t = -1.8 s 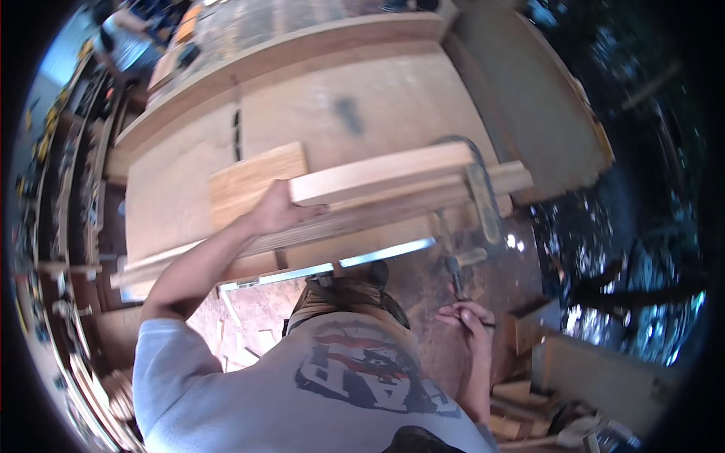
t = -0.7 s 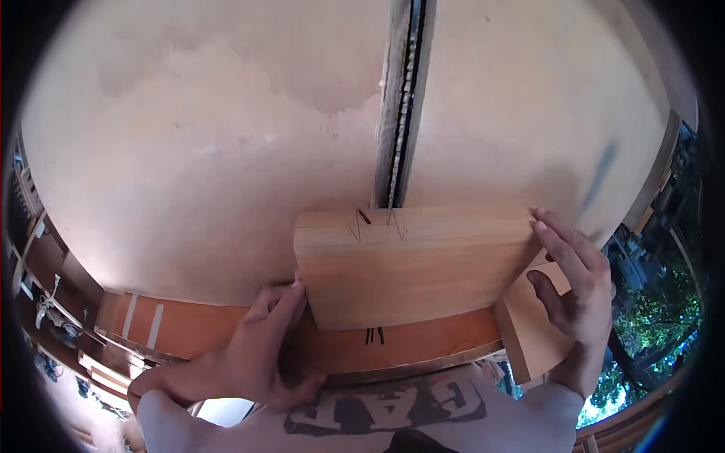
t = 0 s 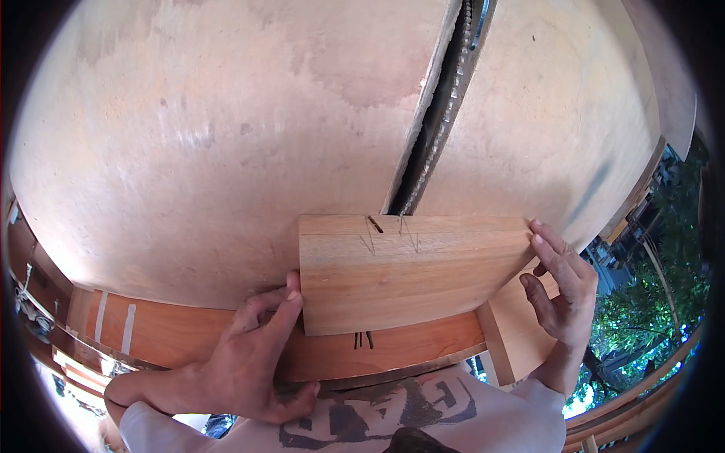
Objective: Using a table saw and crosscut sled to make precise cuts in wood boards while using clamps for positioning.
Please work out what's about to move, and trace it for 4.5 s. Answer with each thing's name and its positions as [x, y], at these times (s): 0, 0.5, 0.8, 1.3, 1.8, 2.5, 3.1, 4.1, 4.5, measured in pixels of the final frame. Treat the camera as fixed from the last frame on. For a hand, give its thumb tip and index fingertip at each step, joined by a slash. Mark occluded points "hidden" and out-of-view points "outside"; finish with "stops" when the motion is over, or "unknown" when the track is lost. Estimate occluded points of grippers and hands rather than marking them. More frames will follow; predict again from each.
wide wooden board with angled saw cuts: [406, 272] [408, 272] [405, 267] [408, 270] [407, 271] [420, 260] [413, 285] [507, 397] [507, 397]
long wooden stop block: [515, 328] [515, 328] [515, 328] [515, 328] [515, 328] [515, 328] [515, 328] [546, 268] [558, 269]
large metal C-clamp: hidden hidden hidden hidden hidden hidden hidden [540, 304] [544, 280]
right hand: [527, 277]/[532, 233] [529, 275]/[532, 232] [538, 266]/[535, 227] [540, 261]/[537, 225] [539, 260]/[536, 224] [541, 257]/[537, 221] [540, 261]/[539, 227] [469, 328]/[484, 323] [464, 318]/[466, 310]

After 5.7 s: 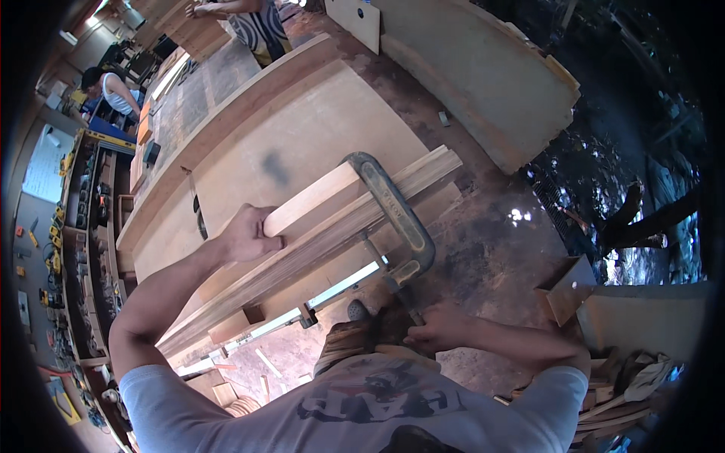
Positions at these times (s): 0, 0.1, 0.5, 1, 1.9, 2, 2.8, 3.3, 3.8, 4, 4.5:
wide wooden board with angled saw cuts: [227, 272] [227, 272] [227, 272] [202, 275] [211, 271] [206, 271] [208, 300] [218, 287] stops
long wooden stop block: [310, 202] [312, 206] [304, 205] [316, 223] stops
large metal C-clamp: [397, 212] [395, 216] [387, 215] [452, 202] stops
plywood crosscut sled: [255, 193] [255, 193] [255, 193] [255, 193] [223, 227] [216, 227] [202, 263] [188, 270] [178, 287] stops
left hand: [285, 241]/[289, 221] [283, 243]/[287, 227] [275, 245]/[280, 223] [192, 278]/[182, 265] [218, 332]/[213, 300] [215, 331]/[212, 300] [217, 340]/[205, 317] [255, 357]/[260, 351] [249, 319]/[255, 312] [256, 321]/[263, 312] [255, 322]/[259, 315]
right hand: [416, 341]/[419, 334] [418, 344]/[420, 337] [408, 343]/[423, 338] [311, 367]/[282, 324] [269, 299]/[256, 269] [266, 297]/[253, 265] [275, 314]/[263, 285] [275, 314]/[263, 288] [276, 316]/[262, 290] stops

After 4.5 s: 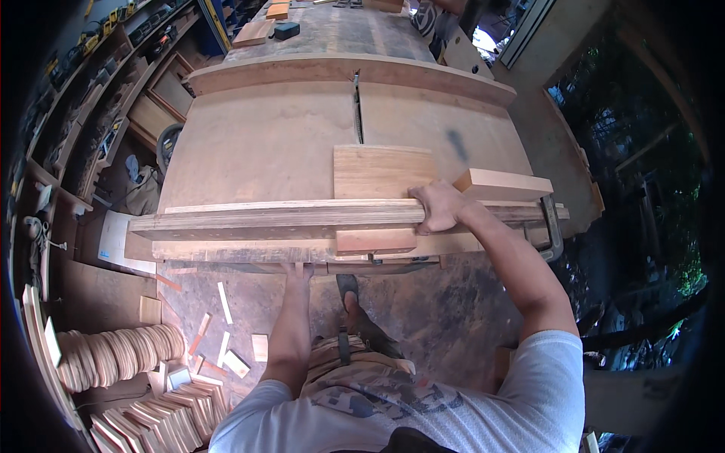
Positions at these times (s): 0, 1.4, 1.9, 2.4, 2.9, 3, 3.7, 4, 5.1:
wide wooden board with angled saw cuts: [385, 173] [387, 173] [384, 168] [386, 165] [389, 163] [388, 161] [395, 157] [384, 194] [389, 263]
plywood crosscut sled: [346, 142] [346, 142] [354, 139] [360, 139] [365, 135] [364, 134] [369, 129] [354, 161] [354, 211]
left hand: [282, 245]/[292, 240] [268, 256]/[274, 255] [234, 209]/[220, 182] [246, 208]/[240, 186] [247, 198]/[240, 176] [249, 195]/[242, 174] [256, 183]/[251, 167] [240, 241]/[231, 219] [278, 323]/[285, 324]
right hand: [423, 227]/[418, 203] [427, 226]/[420, 204] [425, 223]/[417, 199] [425, 219]/[416, 196] [423, 213]/[417, 192] [422, 211]/[417, 190] [419, 203]/[419, 182] [415, 252]/[415, 226] [428, 245]/[431, 227]

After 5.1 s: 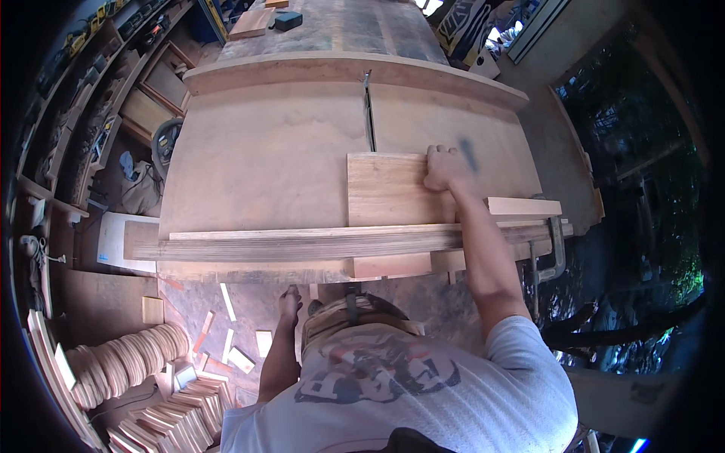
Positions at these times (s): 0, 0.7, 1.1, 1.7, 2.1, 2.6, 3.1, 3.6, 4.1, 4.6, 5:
wide wooden board with angled saw cuts: [400, 189] [405, 206] [401, 217] [398, 216] [398, 217] [398, 206] [399, 202] [400, 196] [398, 198] [397, 198] [399, 204]
left hand: [291, 282]/[297, 284] [280, 321]/[274, 321] [280, 335]/[273, 335] [278, 330]/[272, 330] [269, 335]/[269, 340] [277, 329]/[270, 327] [278, 322]/[278, 326] [280, 329]/[275, 330] [278, 338]/[273, 338] [281, 338]/[276, 337] [273, 336]/[274, 335]
right hand: [433, 168]/[434, 154] [456, 205]/[447, 193] [452, 224]/[443, 206] [450, 226]/[441, 209] [446, 228]/[439, 213] [437, 229]/[434, 207] [440, 225]/[437, 208] [444, 221]/[441, 209] [446, 224]/[441, 212] [449, 223]/[446, 204] [444, 215]/[438, 191]

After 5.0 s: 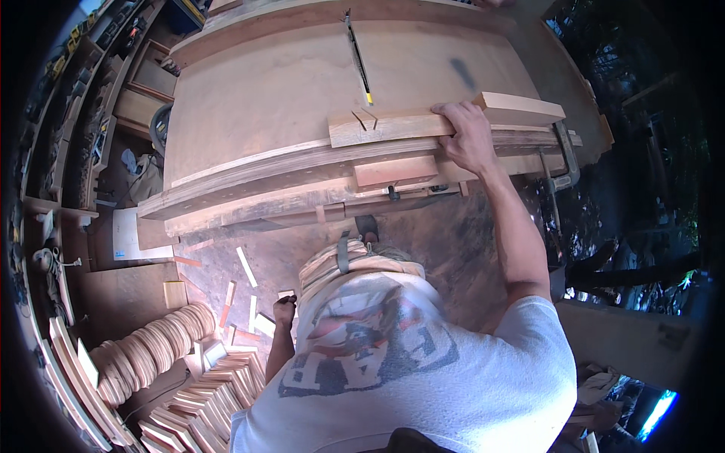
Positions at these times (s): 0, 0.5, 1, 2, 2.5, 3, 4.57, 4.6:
wide wooden board with angled saw cuts: [399, 125] [398, 128] [398, 130] [397, 130] [402, 130] [399, 128] [476, 32] [475, 34]
right hand: [448, 131]/[437, 106] [446, 132]/[437, 107] [443, 135]/[435, 109] [444, 135]/[436, 108] [448, 135]/[441, 110] [448, 135]/[437, 112] [507, 44]/[510, 28] [506, 45]/[509, 29]

